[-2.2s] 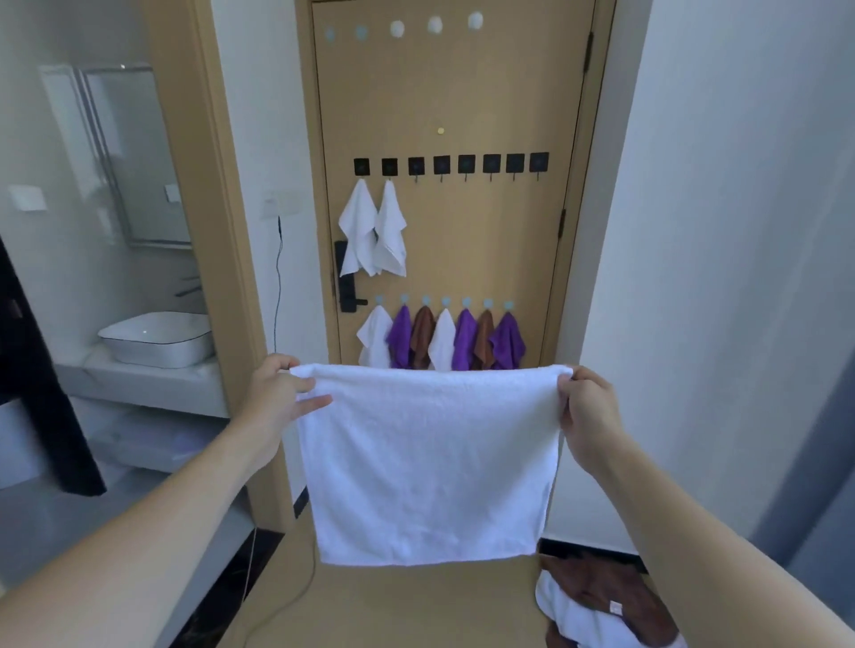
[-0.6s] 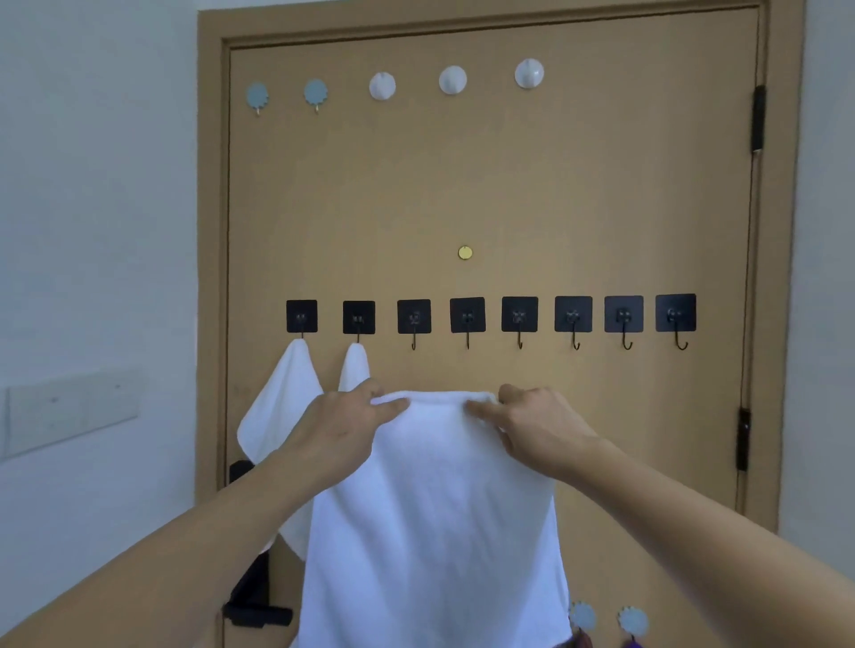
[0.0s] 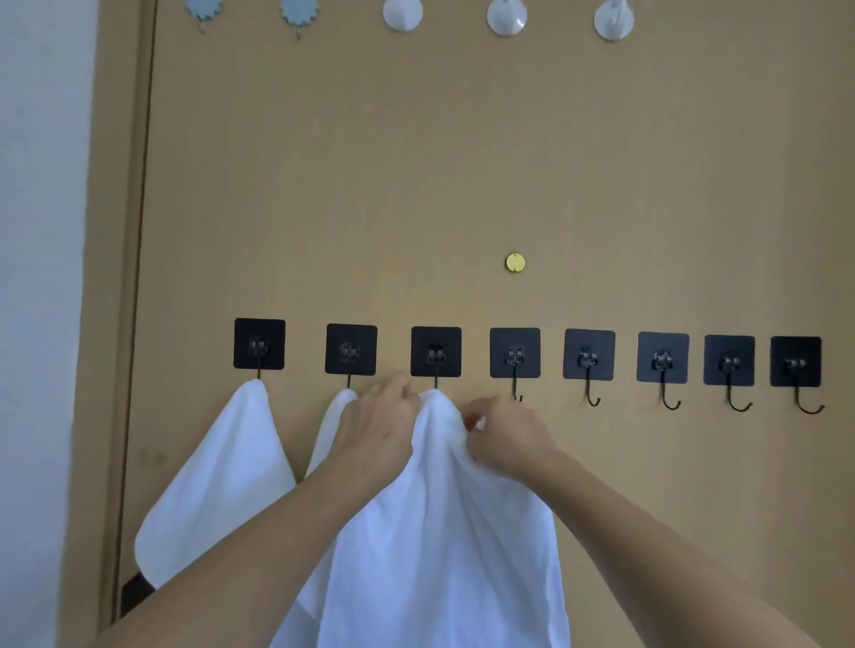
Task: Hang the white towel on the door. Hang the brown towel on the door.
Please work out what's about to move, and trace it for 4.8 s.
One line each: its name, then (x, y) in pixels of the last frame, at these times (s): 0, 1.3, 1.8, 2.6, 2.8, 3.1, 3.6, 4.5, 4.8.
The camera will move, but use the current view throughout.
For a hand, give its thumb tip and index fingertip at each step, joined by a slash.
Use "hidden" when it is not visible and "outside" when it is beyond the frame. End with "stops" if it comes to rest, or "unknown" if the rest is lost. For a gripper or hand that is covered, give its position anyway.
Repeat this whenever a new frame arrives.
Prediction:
white towel: (441, 534) (408, 536) (408, 536) hidden hidden hidden hidden hidden hidden
left hand: (383, 419)/(398, 413) outside unknown
right hand: (482, 431)/(462, 435) outside unknown

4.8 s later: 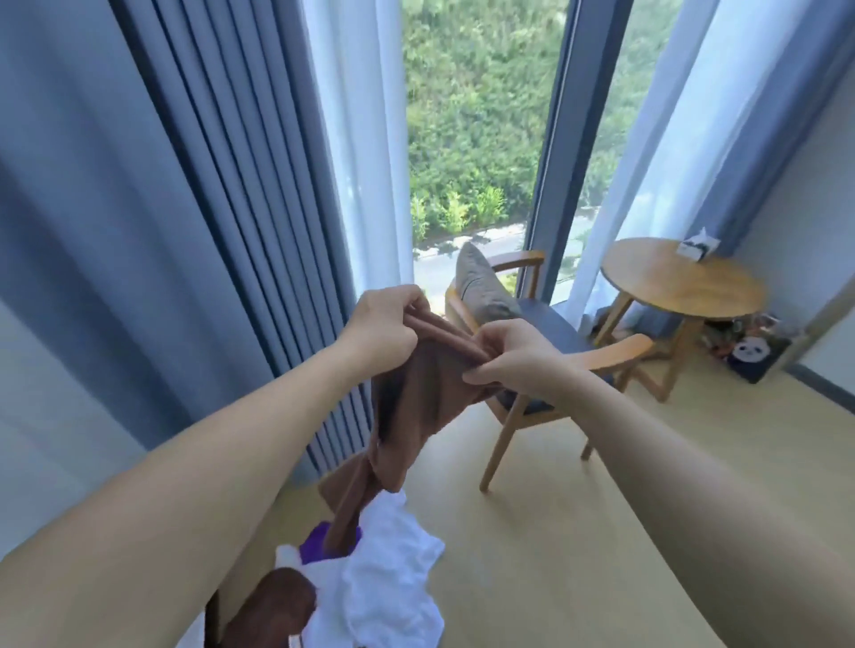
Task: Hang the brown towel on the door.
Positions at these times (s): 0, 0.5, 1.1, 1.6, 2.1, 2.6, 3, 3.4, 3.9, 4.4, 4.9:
brown towel: (407, 408) (740, 352) outside (852, 204) (828, 130) (830, 153) (773, 153) (751, 115) (801, 170) (795, 244) (724, 251)
left hand: (403, 329)/(426, 322) (765, 241)/(785, 233) outside (814, 128)/(784, 142) (799, 58)/(794, 67) (817, 47)/(810, 57) (741, 61)/(735, 71) (737, 30)/(735, 32) (790, 144)/(799, 145) (770, 233)/(774, 237) (674, 218)/(667, 223)
right hand: (466, 378)/(471, 364) (783, 265)/(774, 247) outside outside outside outside (851, 64)/(851, 67) (835, 32)/(834, 31) outside/(847, 151) (830, 222)/(826, 223) (736, 211)/(733, 214)

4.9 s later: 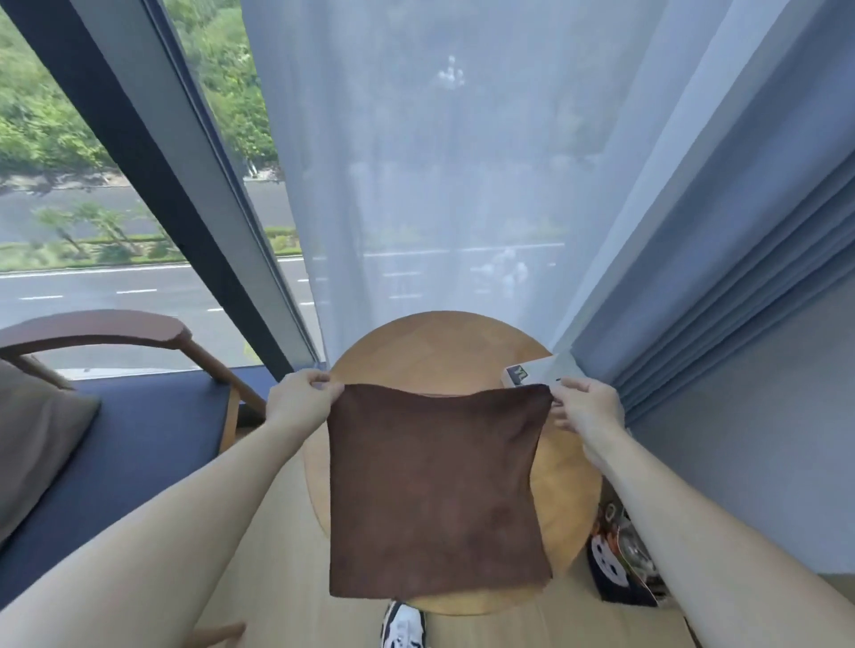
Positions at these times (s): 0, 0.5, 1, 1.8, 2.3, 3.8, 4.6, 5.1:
left hand: (342, 376)/(337, 378) (349, 545)/(334, 542) (340, 575)/(343, 580) (349, 592)/(336, 578) (339, 586)/(333, 594) unknown
right hand: (549, 385)/(556, 382) (532, 546)/(540, 543) (540, 574)/(540, 577) (529, 575)/(539, 561) (532, 588)/(536, 596) unknown

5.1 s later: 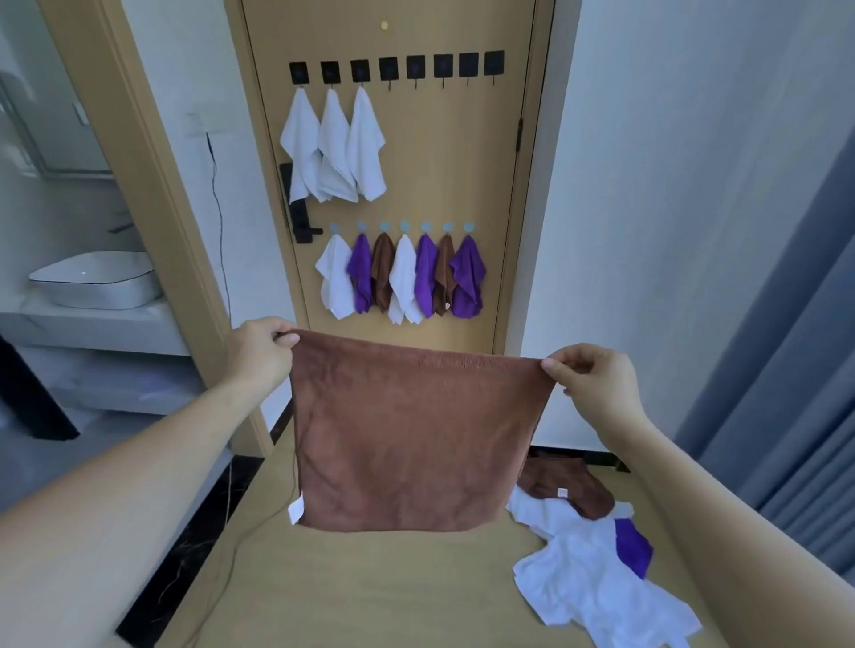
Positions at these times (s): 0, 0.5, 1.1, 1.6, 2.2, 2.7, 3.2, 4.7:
brown towel: (407, 434) (377, 282) (372, 202) (386, 148) (386, 118) (385, 140) (390, 132) hidden
left hand: (289, 335)/(303, 335) (299, 234)/(308, 231) (350, 166)/(337, 180) (362, 123)/(345, 124) (362, 70)/(373, 65) (382, 117)/(384, 120) (395, 181)/(393, 181) (524, 413)/(532, 415)
right hand: (547, 360)/(548, 368) (475, 238)/(469, 238) (401, 181)/(412, 182) (416, 114)/(427, 115) (414, 72)/(406, 70) (401, 119)/(396, 122) (409, 179)/(412, 175) (517, 436)/(522, 446)

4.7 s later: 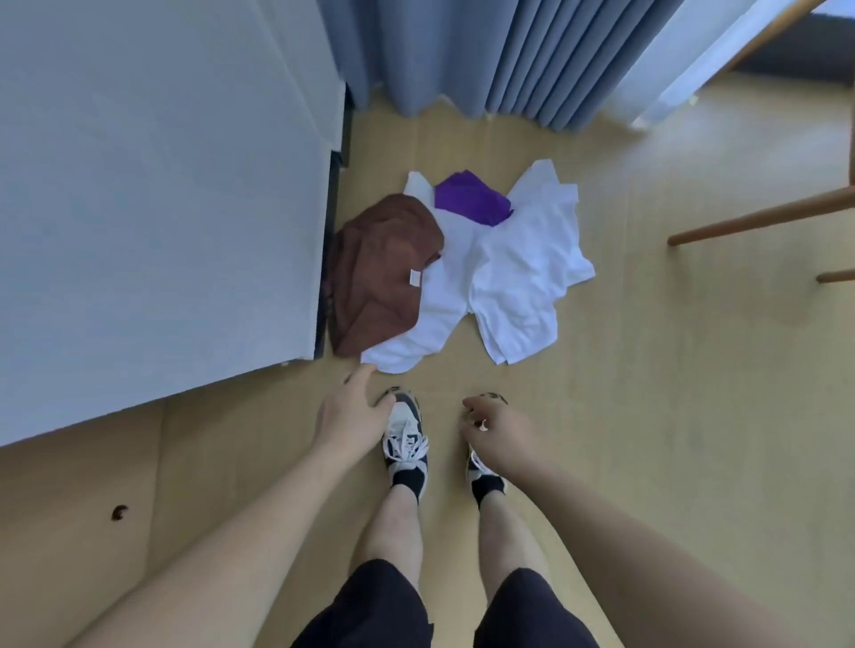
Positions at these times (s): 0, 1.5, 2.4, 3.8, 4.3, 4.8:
brown towel: (381, 271) (525, 298) hidden hidden hidden hidden
left hand: (391, 394)/(376, 364) (451, 214)/(488, 169) unknown
right hand: (464, 425)/(462, 403) (517, 228)/(508, 225) unknown

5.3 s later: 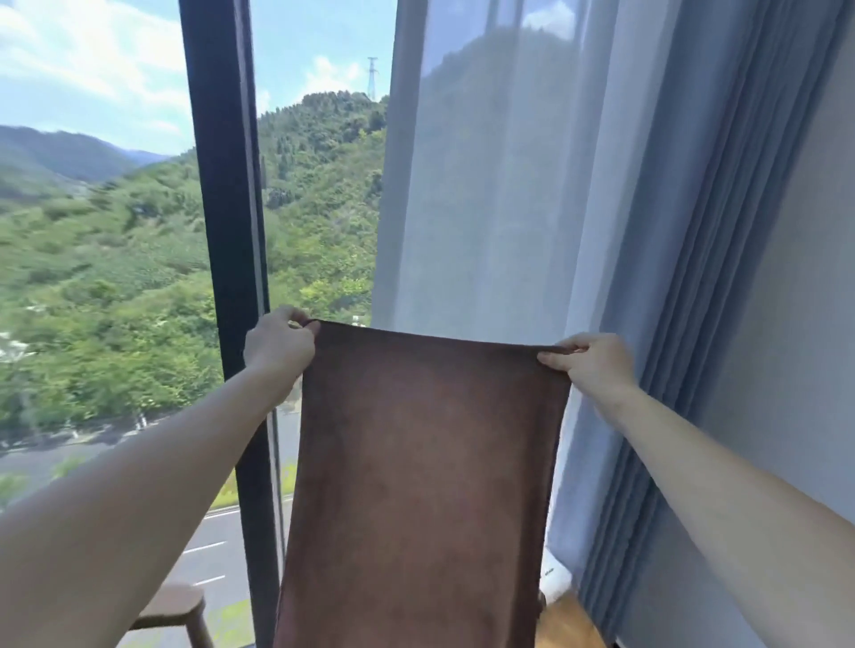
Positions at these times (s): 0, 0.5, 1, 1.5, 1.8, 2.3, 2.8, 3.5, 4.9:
brown towel: (421, 488) (461, 411) (545, 620) outside outside outside outside outside hidden
left hand: (315, 319)/(311, 324) (339, 307)/(336, 307) (408, 621)/(415, 630) outside (378, 614)/(379, 621) outside outside outside unknown
right hand: (536, 357)/(546, 357) (576, 326)/(566, 323) (652, 570)/(645, 571) (616, 626)/(610, 627) (539, 562)/(537, 562) outside outside (542, 554)/(540, 547) unknown

